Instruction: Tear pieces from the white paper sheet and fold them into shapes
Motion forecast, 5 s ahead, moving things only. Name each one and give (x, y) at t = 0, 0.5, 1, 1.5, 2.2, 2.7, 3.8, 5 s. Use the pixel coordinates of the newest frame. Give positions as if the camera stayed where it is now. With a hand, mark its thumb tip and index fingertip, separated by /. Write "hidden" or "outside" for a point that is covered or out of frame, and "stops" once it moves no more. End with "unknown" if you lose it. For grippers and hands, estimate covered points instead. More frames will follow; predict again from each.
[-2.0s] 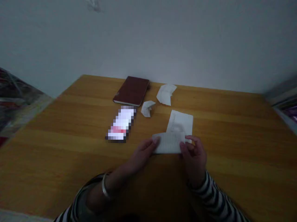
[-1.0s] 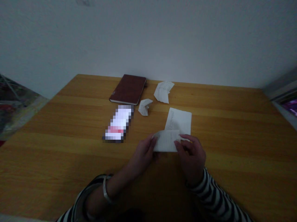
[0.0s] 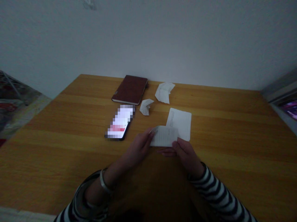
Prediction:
folded white paper piece: (164, 136) (168, 131) (167, 130) (170, 131) (159, 133) (170, 130) (166, 134) (166, 144)
left hand: (155, 135)/(160, 131) (166, 140)/(163, 134) (159, 133)/(157, 146) (157, 130)/(159, 127) (166, 140)/(158, 133) (158, 132)/(154, 125) (168, 141)/(168, 144) (165, 139)/(168, 138)
right hand: (172, 141)/(164, 140) (178, 139)/(173, 147) (175, 138)/(172, 148) (177, 138)/(174, 146) (170, 139)/(165, 147) (179, 136)/(175, 144) (176, 136)/(172, 141) (175, 142)/(173, 145)

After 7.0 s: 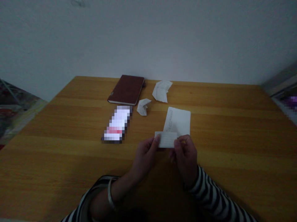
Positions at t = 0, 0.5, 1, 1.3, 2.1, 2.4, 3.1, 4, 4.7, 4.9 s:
folded white paper piece: (166, 140) (167, 141) (168, 142) (168, 142) (168, 142) (163, 148) (160, 145) (161, 143) (163, 138) (160, 143)
left hand: (161, 136)/(167, 145) (161, 139)/(163, 148) (163, 139)/(168, 147) (163, 140)/(168, 148) (164, 139)/(169, 142) (163, 142)/(163, 146) (159, 139)/(160, 142) (156, 139)/(157, 141) (160, 138)/(160, 144) (159, 139)/(160, 135)
right hand: (176, 139)/(176, 142) (174, 140)/(173, 151) (177, 139)/(175, 152) (177, 139)/(175, 152) (176, 138)/(174, 150) (168, 143)/(167, 153) (167, 142)/(163, 147) (160, 145)/(159, 156) (167, 140)/(164, 146) (164, 143)/(164, 152)

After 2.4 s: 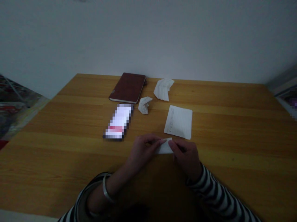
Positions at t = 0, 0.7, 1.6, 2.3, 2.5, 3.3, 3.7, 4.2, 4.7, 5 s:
folded white paper piece: (164, 146) (162, 144) (162, 141) (165, 137) (161, 141) (161, 139) (163, 139) (164, 143) (165, 141) (167, 143)
left hand: (164, 141)/(164, 144) (160, 137)/(161, 141) (158, 137)/(158, 140) (161, 136)/(162, 142) (161, 137)/(162, 134) (157, 134)/(159, 138) (159, 136)/(163, 138) (162, 138)/(168, 140) (163, 137)/(170, 135) (167, 142)/(173, 138)
right hand: (170, 142)/(169, 151) (168, 140)/(164, 146) (161, 144)/(160, 154) (169, 139)/(165, 145) (166, 141)/(165, 150) (161, 151)/(159, 140) (163, 148)/(160, 141) (170, 144)/(167, 144) (169, 143)/(168, 144) (172, 141)/(171, 143)

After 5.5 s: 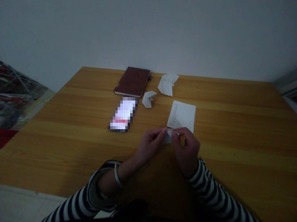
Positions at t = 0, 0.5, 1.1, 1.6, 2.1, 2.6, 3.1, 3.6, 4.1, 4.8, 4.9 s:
folded white paper piece: (169, 136) (169, 136) (169, 136) (169, 138) (169, 137) (170, 143) (168, 139) (183, 128) (173, 149) (166, 134) (161, 129)
right hand: (174, 133)/(173, 136) (175, 133)/(174, 136) (176, 131)/(175, 133) (174, 132)/(176, 135) (173, 133)/(181, 124) (172, 136)/(173, 140) (173, 134)/(173, 140) (189, 125)/(188, 131) (167, 142)/(165, 149) (175, 133)/(175, 127) (174, 135)/(170, 128)

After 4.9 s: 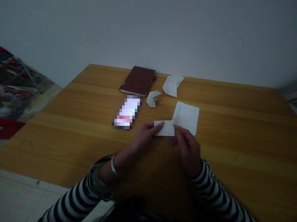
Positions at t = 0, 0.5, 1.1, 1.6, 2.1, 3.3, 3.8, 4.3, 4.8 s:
folded white paper piece: (164, 128) (166, 140) (166, 135) (168, 135) stops
left hand: (166, 125)/(168, 129) (169, 137)/(169, 142) (174, 141)/(174, 141) (172, 138)/(174, 140) (171, 133)/(172, 138) (174, 138)/(173, 139) (174, 139)/(173, 140) (172, 135)/(173, 139) (173, 137)/(173, 141)
right hand: (177, 135)/(174, 128) (173, 143)/(173, 142) (174, 136)/(177, 139) (175, 137)/(176, 133) (175, 136)/(176, 138) (176, 134)/(178, 141) (176, 134)/(177, 141) (176, 135)/(177, 141) (174, 136)/(176, 143)

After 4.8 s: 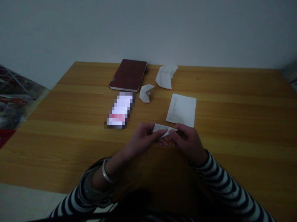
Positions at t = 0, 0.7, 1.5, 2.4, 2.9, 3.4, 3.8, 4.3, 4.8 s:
folded white paper piece: (164, 130) (165, 131) (168, 122) (168, 126) (170, 128) (171, 124) (172, 124) (170, 126) (171, 129)
left hand: (168, 132)/(169, 137) (169, 141)/(167, 129) (164, 127)/(160, 119) (163, 130)/(167, 127) (165, 133)/(165, 133) (166, 126)/(164, 127) (166, 125)/(161, 123) (168, 128)/(168, 132) (168, 127)/(166, 139)
right hand: (170, 131)/(173, 139) (168, 133)/(172, 139) (172, 125)/(169, 134) (174, 131)/(172, 128) (176, 135)/(176, 133) (173, 127)/(176, 132) (171, 125)/(179, 122) (171, 126)/(182, 126) (167, 131)/(173, 119)

